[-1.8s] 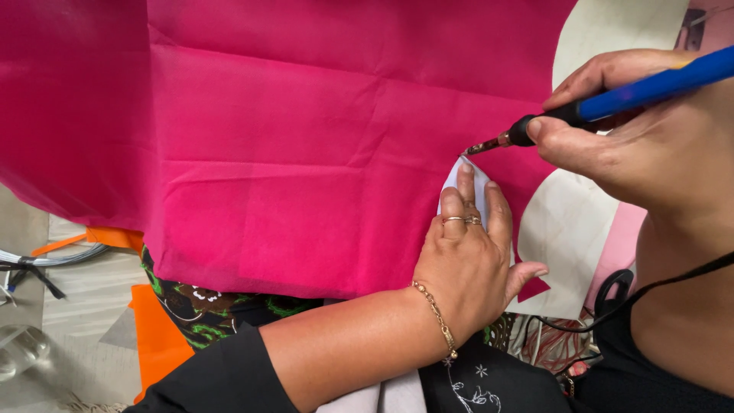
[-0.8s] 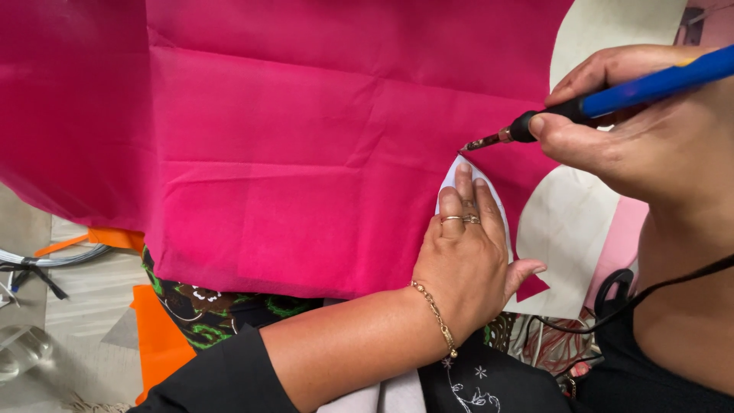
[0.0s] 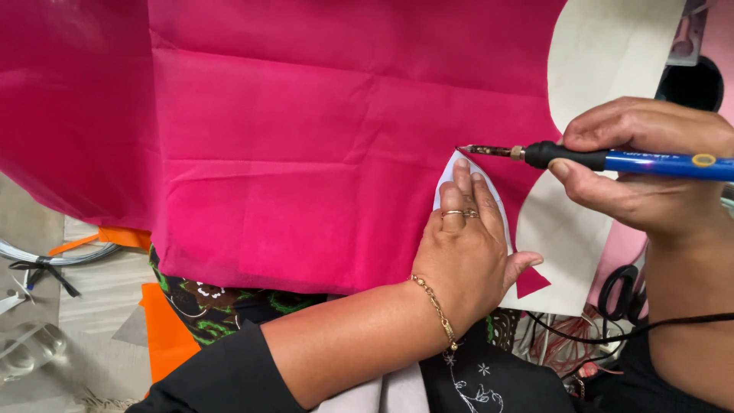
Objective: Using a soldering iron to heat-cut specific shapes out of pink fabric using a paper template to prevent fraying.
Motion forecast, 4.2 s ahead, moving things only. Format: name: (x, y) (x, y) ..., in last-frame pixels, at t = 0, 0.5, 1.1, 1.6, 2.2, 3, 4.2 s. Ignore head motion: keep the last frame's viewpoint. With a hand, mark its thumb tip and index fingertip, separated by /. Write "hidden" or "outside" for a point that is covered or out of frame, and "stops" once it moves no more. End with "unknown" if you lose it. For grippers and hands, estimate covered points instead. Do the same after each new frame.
blue and black soldering iron: (614, 161) (618, 176) (709, 308) (533, 367) (524, 369) (489, 345) (500, 327)
white paper petal template: (475, 206) (474, 207) (474, 239) (472, 230) (473, 229) (473, 221) (473, 217)
left hand: (540, 257)/(478, 175) (527, 245)/(478, 174) (442, 188)/(450, 205) (451, 164)/(452, 182) (444, 155)/(453, 175) (446, 154)/(461, 167) (462, 160)/(473, 168)
right hand: (547, 151)/(576, 148) (553, 167)/(580, 160) (642, 265)/(684, 271) (499, 324)/(523, 340) (490, 324)/(516, 338) (461, 301)/(482, 314) (463, 288)/(484, 306)

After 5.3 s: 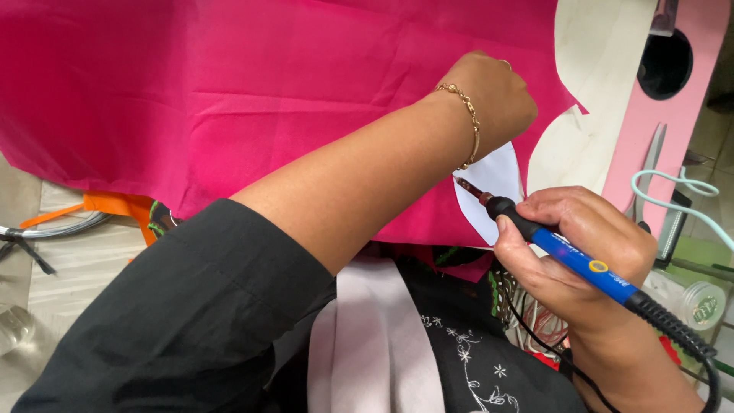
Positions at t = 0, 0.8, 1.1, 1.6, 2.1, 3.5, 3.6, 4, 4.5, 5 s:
blue and black soldering iron: (545, 239) (546, 239) (544, 243) (550, 251) (553, 254) (565, 265) (567, 266) (574, 266) (583, 271) (592, 272)
left hand: (473, 120)/(486, 131) (478, 121)/(487, 130) (478, 124)/(487, 132) (473, 123)/(483, 135) (467, 133)/(482, 135) (456, 146)/(480, 134) (456, 148)/(480, 133) (453, 161)/(484, 138) (470, 163)/(482, 147) (459, 173)/(485, 131)
right hand: (501, 210)/(530, 221) (501, 210)/(532, 220) (503, 216)/(529, 226) (506, 224)/(530, 229) (509, 229)/(533, 234) (517, 241)/(541, 247) (521, 241)/(541, 244) (525, 244)/(549, 246) (531, 249)/(556, 255) (541, 255)/(565, 252)

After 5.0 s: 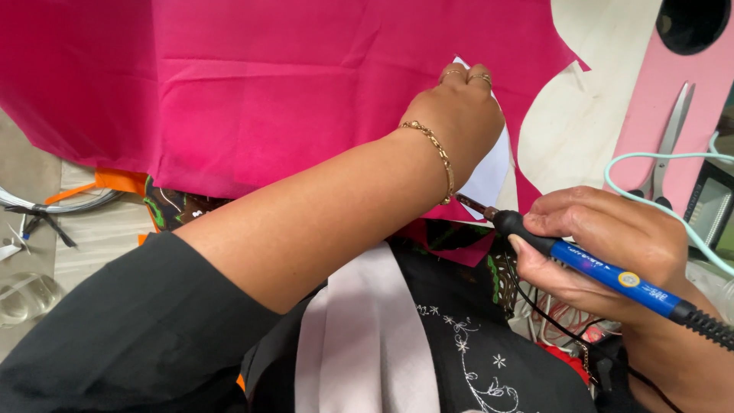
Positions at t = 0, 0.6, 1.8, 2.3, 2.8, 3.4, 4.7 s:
blue and black soldering iron: (564, 251) (572, 256) (581, 265) (586, 269) (593, 277) (598, 281) (634, 245)
right hand: (511, 233)/(537, 230) (516, 240)/(540, 234) (527, 248)/(553, 244) (531, 253)/(554, 249) (539, 257)/(566, 256) (543, 262)/(566, 260) (573, 234)/(592, 231)

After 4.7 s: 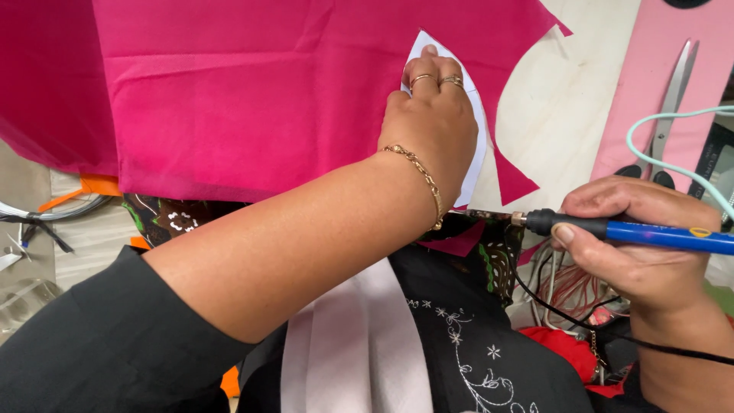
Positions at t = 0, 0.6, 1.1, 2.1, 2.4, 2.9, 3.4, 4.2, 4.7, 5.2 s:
blue and black soldering iron: (617, 231) (617, 223) (626, 214) (650, 267) (605, 275) (543, 255) (496, 256) (540, 318) (574, 218) (490, 131)
white paper petal template: (477, 124) (479, 122) (479, 122) (464, 115) (450, 111) (450, 112) (445, 111) (444, 114) (447, 119) (441, 114)
left hand: (435, 147)/(448, 77) (439, 149)/(447, 80) (442, 140)/(447, 77) (452, 188)/(447, 78) (466, 188)/(468, 179) (430, 186)/(457, 160) (425, 187)/(453, 160) (423, 187)/(448, 165) (412, 183)/(424, 139) (359, 230)/(378, 139)
right hand: (552, 221)/(572, 217) (552, 217)/(574, 210) (563, 210)/(595, 217) (590, 238)/(614, 233) (567, 231)/(594, 230) (526, 211)/(521, 224) (473, 207)/(476, 234) (530, 271)/(522, 301) (539, 161)/(556, 186) (442, 131)/(464, 112)

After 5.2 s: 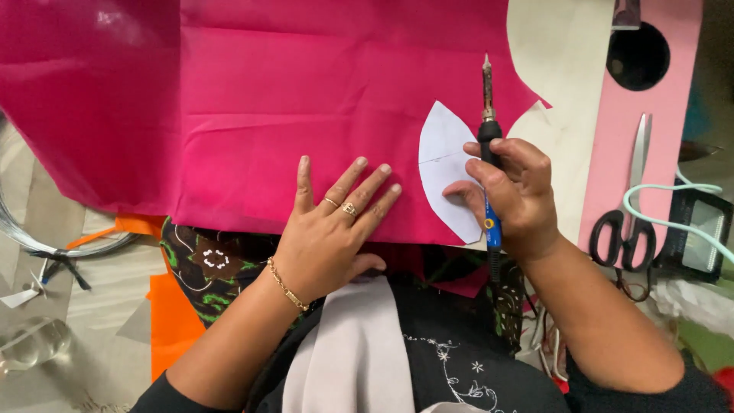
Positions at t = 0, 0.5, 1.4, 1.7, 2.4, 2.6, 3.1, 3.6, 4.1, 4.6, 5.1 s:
blue and black soldering iron: (491, 184) (484, 184) (528, 72) (505, 71) (599, 126) (600, 107) (576, 69) (565, 57) (560, 58) (561, 58) (608, 85)
white paper petal template: (451, 170) (446, 170) (457, 169) (459, 162) (457, 154) (455, 153) (448, 153) (444, 155) (443, 158) stops
large pink fabric sheet: (278, 98) (264, 94) (275, 93) (270, 95) (263, 112) stops
left hand: (378, 268)/(399, 188) (342, 214)/(373, 191) (457, 208)/(444, 137) (464, 205)/(446, 132) (461, 191)/(447, 132) (460, 189)/(446, 129) (459, 197)/(445, 126) (459, 202)/(443, 125) stops
right hand: (451, 183)/(470, 169) (459, 173)/(462, 165) (469, 86)/(506, 54) (455, 93)/(484, 48) (539, 104)/(562, 110) (538, 107)/(558, 83) (521, 77)/(534, 63) (513, 73)/(522, 53) (508, 73)/(517, 61) (506, 68)/(519, 59) (541, 90)/(560, 72)

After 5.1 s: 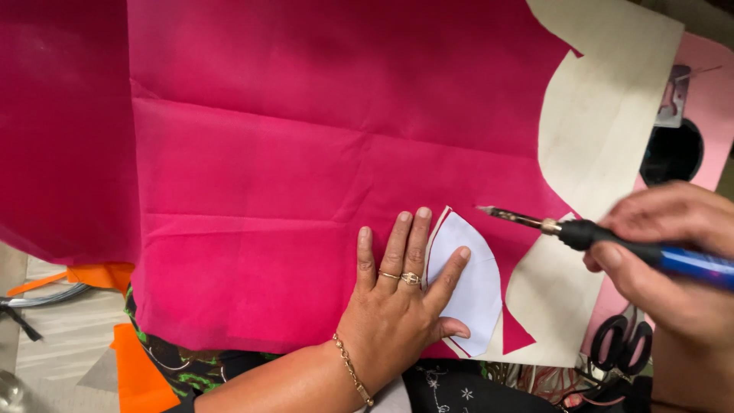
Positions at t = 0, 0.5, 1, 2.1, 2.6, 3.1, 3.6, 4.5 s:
blue and black soldering iron: (670, 259) (674, 289) (700, 209) (667, 156) stops
white paper petal template: (464, 283) (472, 300) (488, 308) (486, 376) (618, 388) outside (434, 380) (378, 234)
large pink fabric sheet: (249, 187) (252, 186) (265, 166) (247, 184) stops
pink fabric petal: hidden (450, 244) (466, 242) (449, 367) (528, 384) (478, 381) (467, 366) outside
left hand: (478, 337)/(470, 249) (474, 340)/(483, 264) (448, 311)/(448, 237) (417, 285)/(408, 223) outside/(467, 393) outside outside/(434, 395) (349, 246)/(361, 251)
right hand: (591, 245)/(618, 235) (613, 250)/(633, 251) (711, 186)/(697, 182) outside/(490, 412) outside outside outside outside

